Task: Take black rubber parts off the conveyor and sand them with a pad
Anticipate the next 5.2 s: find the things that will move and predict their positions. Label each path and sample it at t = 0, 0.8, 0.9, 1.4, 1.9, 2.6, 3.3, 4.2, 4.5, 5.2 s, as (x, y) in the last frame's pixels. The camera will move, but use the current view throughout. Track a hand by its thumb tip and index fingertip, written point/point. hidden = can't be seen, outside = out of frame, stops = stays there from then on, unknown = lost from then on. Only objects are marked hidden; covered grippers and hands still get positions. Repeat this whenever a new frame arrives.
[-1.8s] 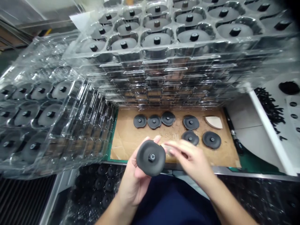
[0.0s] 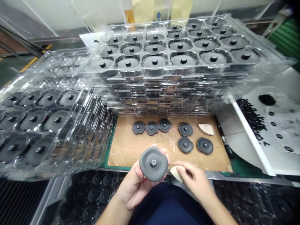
black rubber disc with center stud: (154, 164) (154, 176) (150, 173) (152, 160) (149, 163) (136, 168) (144, 167) (148, 160) (153, 170) (149, 190)
white wedge-shaped sanding pad: (177, 173) (177, 152) (175, 166) (148, 173) (161, 169) (158, 156) (154, 156) (152, 177) (165, 182) hidden
left hand: (140, 168)/(154, 149) (146, 184)/(158, 156) (141, 181)/(153, 154) (153, 167)/(153, 147) (146, 170)/(150, 148) (127, 177)/(137, 153) (139, 175)/(142, 150) (152, 161)/(148, 144) (155, 177)/(151, 152) (142, 166)/(155, 173)
right hand: (178, 166)/(172, 166) (182, 156)/(171, 153) (180, 164)/(172, 159) (160, 179)/(147, 169) (166, 168)/(155, 163) (157, 164)/(147, 154) (162, 165)/(151, 153) (152, 171)/(141, 169) (168, 180)/(157, 175) (147, 171)/(135, 179)

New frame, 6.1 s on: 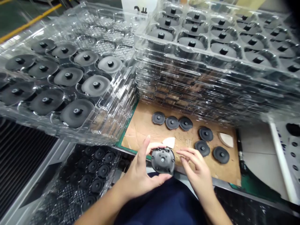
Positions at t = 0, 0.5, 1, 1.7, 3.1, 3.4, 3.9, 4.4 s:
black rubber disc with center stud: (163, 161) (167, 176) hidden hidden hidden hidden hidden hidden
white wedge-shaped sanding pad: (169, 142) (169, 142) (169, 142) (169, 142) (169, 142) (169, 142) (169, 142) (167, 137)
black rubber disc with center stud: hidden hidden hidden hidden hidden (223, 183) (173, 157) (149, 140)
left hand: (166, 176)/(145, 136) (171, 198)/(165, 152) (101, 195)/(102, 190) (84, 201)/(91, 193) (160, 137)/(162, 137) (210, 197)/(227, 180) (170, 164)/(170, 143) (141, 139)/(145, 129)
right hand: (182, 158)/(175, 155) (177, 183)/(177, 173) (162, 174)/(161, 164) (160, 167)/(161, 158) unknown

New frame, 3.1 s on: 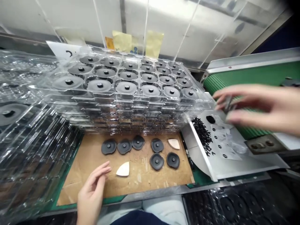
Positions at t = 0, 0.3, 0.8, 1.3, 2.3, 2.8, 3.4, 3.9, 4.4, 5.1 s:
white wedge-shaped sanding pad: (123, 169) (123, 169) (123, 169) (121, 168) (110, 194) (128, 180) (139, 162) (137, 184) (109, 189) (130, 184)
black rubber disc with center stud: hidden (157, 204) (119, 195) (84, 188) (110, 198) (127, 199) (122, 196) (113, 182) (110, 186) (115, 185)
left hand: (106, 175)/(111, 172) outside/(159, 200) (115, 207)/(113, 179) (66, 196)/(85, 173) (114, 201)/(119, 172) (120, 207)/(129, 173) (112, 203)/(127, 170) (99, 187)/(113, 166) (111, 188)/(115, 170) (110, 190)/(112, 163)

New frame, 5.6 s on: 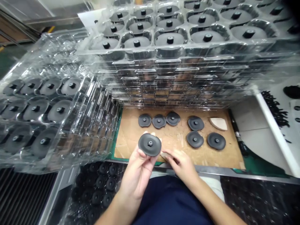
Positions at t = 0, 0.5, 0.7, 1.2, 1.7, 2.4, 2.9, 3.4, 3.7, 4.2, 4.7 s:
white wedge-shaped sanding pad: (165, 156) (154, 155) (160, 169) (203, 148) (159, 162) (173, 165) (157, 155) (140, 156) (166, 158) (166, 166) (188, 153)
black rubber disc with center stud: (150, 144) (153, 151) (155, 154) (164, 151) (168, 154) (148, 163) (151, 168) (156, 174) (150, 154) (157, 154) (157, 153)
left hand: (148, 145)/(141, 129) (158, 153)/(157, 137) (160, 156)/(156, 135) (168, 157)/(162, 135) (173, 164)/(168, 141) (140, 162)/(150, 144) (145, 167)/(155, 147) (152, 162)/(159, 145) (138, 161)/(147, 139) (164, 158)/(152, 136) (165, 166)/(147, 137)
right hand: (169, 151)/(164, 149) (154, 159)/(143, 153) (167, 168)/(154, 161) (196, 153)/(188, 142) (180, 173)/(163, 164) (175, 158)/(170, 153) (160, 157)/(144, 158) (164, 153)/(147, 156) (170, 153)/(165, 151) (165, 162)/(155, 155) (191, 151)/(184, 143)

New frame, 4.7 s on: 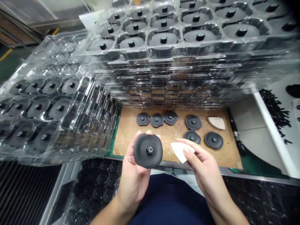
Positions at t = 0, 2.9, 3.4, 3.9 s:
white wedge-shaped sanding pad: (182, 151) (159, 140) stops
black rubber disc with center stud: (149, 151) (128, 154) (143, 167) (162, 205)
left hand: (155, 163)/(140, 135) (111, 155)/(126, 132) (156, 181)/(123, 146) outside/(155, 146)

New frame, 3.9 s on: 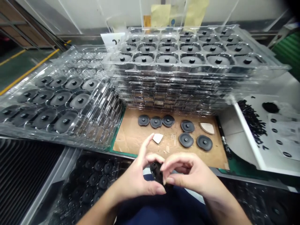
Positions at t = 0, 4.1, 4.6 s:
black rubber disc with center stud: (158, 174) (99, 72) (99, 72)
left hand: (165, 191)/(155, 136) (139, 156)/(143, 149) (154, 176)/(160, 151)

